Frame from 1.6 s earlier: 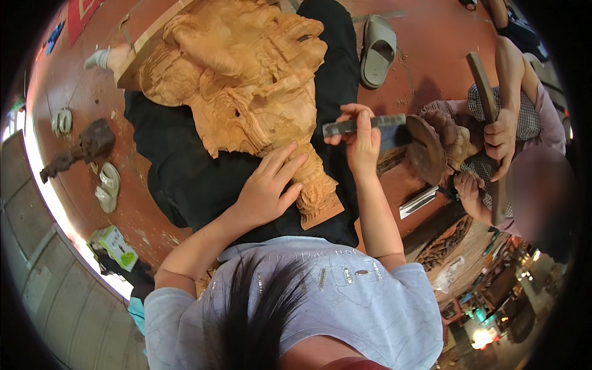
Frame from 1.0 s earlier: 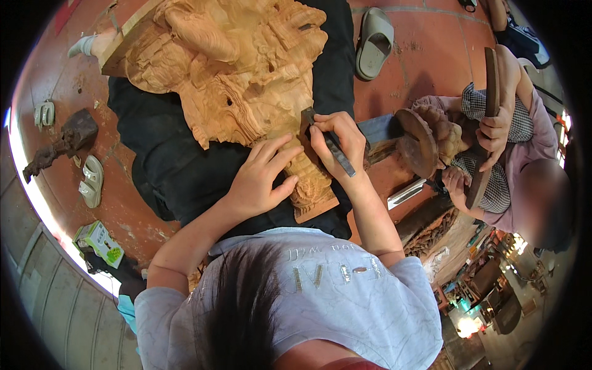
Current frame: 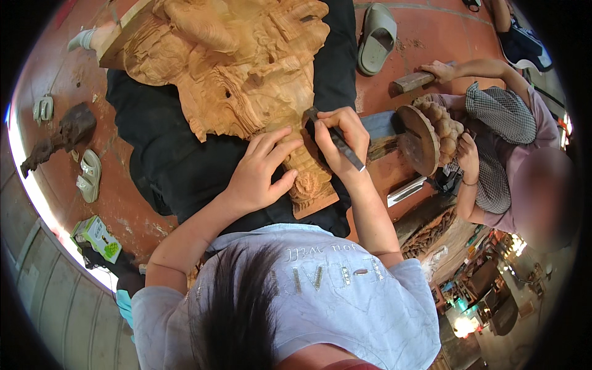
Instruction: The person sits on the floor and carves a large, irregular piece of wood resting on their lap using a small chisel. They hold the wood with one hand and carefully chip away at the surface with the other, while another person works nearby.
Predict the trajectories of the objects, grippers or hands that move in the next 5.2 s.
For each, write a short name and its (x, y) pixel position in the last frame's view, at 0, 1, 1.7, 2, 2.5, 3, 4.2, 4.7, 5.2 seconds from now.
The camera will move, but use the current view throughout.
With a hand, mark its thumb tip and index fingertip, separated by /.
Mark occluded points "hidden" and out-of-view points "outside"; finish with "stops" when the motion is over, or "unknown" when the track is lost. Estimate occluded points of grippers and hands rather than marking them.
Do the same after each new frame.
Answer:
flat metal chisel: (336, 140) (326, 131) (323, 123) (325, 108) (325, 122) (321, 94) (313, 124) (316, 105) (314, 125)
right hand: (316, 120)/(323, 121) (310, 114)/(315, 114) (307, 106)/(314, 106) (300, 93)/(308, 96) (302, 103)/(313, 108) (299, 88)/(310, 92) (295, 103)/(306, 108) (295, 88)/(305, 92) (296, 108)/(303, 107)

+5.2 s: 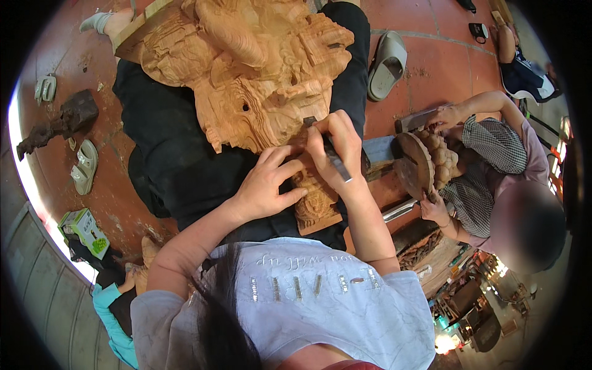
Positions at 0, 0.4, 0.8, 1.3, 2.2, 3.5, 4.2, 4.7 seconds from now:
flat metal chisel: (328, 149) (329, 132) (324, 140) (338, 139) (339, 141) (342, 112) stops
left hand: (302, 192)/(308, 163) (302, 191)/(308, 162) (301, 190)/(308, 162) (301, 190)/(310, 161) (299, 191)/(306, 161) (300, 135)/(308, 110) (298, 137)/(308, 111) (297, 143)/(308, 119)
right hand: (313, 130)/(320, 131) (311, 118)/(319, 120) (309, 123)/(318, 124) (317, 123)/(327, 127) (323, 124)/(330, 131) (346, 99)/(336, 103) stops

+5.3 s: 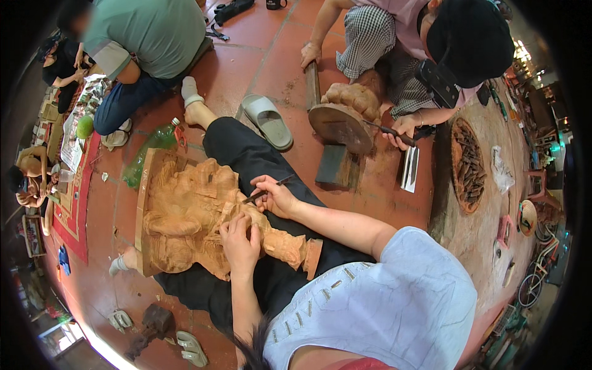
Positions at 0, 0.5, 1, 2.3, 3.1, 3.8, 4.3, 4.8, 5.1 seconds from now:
flat metal chisel: (268, 190) (274, 189) (278, 217) (264, 217) (261, 213) (266, 214) (263, 214) (275, 220) (269, 218)
left hand: (254, 227)/(248, 218) (265, 236)/(260, 232) (271, 240)/(267, 236) stops
right hand: (258, 182)/(253, 182) (265, 186)/(262, 187) (264, 217)/(266, 211) (254, 218)/(254, 214) (252, 216)/(253, 212) (254, 217)/(256, 212) (254, 216)/(255, 212) (261, 220)/(261, 215) (258, 218)/(259, 214)

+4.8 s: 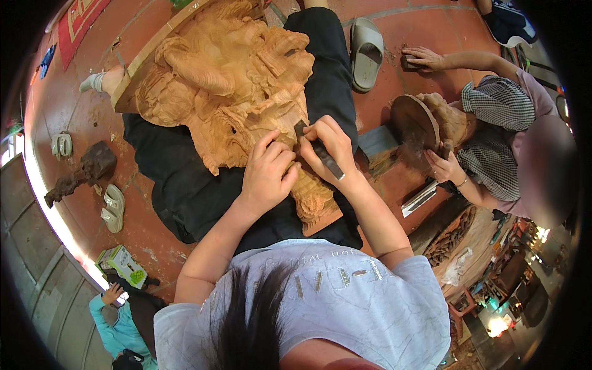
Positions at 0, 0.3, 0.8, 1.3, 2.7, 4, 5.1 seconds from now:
flat metal chisel: (320, 151) (317, 144) (331, 147) (330, 117) (329, 121) (315, 127) (313, 121)
left hand: (296, 166)/(292, 158) (296, 166)/(293, 158) (295, 165)/(294, 157) (296, 165)/(294, 158) (295, 162)/(293, 157) (288, 159)/(286, 155) (295, 150)/(291, 155)
right hand: (304, 138)/(312, 135) (303, 134)/(310, 132) (311, 131)/(320, 133) (312, 110)/(321, 113) (313, 113)/(322, 115) (303, 118)/(311, 117) (303, 114)/(314, 116)

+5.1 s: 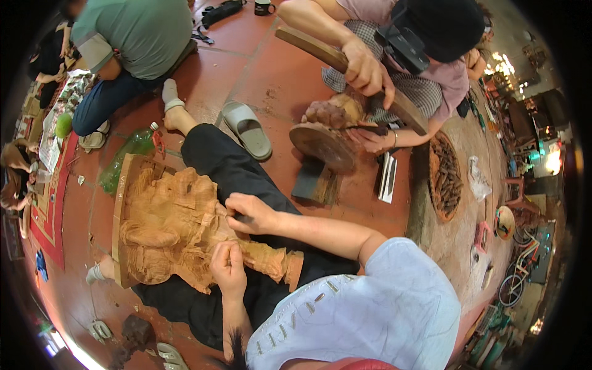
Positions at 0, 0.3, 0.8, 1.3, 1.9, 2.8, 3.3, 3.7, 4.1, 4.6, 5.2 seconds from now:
left hand: (238, 246)/(241, 249) (256, 244)/(256, 245) stops

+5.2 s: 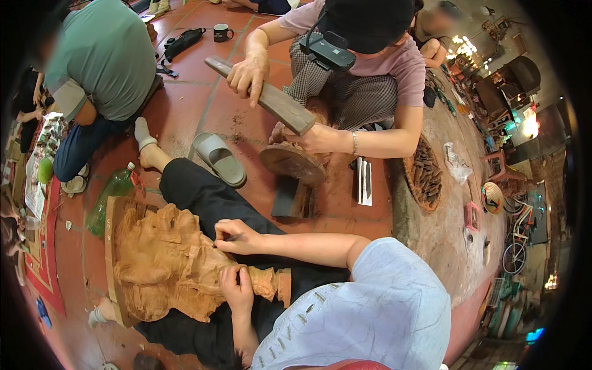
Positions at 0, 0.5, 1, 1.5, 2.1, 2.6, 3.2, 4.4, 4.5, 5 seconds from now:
flat metal chisel: (228, 240) (222, 232) (220, 232) (228, 243) (227, 250) (233, 245) (235, 226) (236, 250) (236, 249) (229, 246)

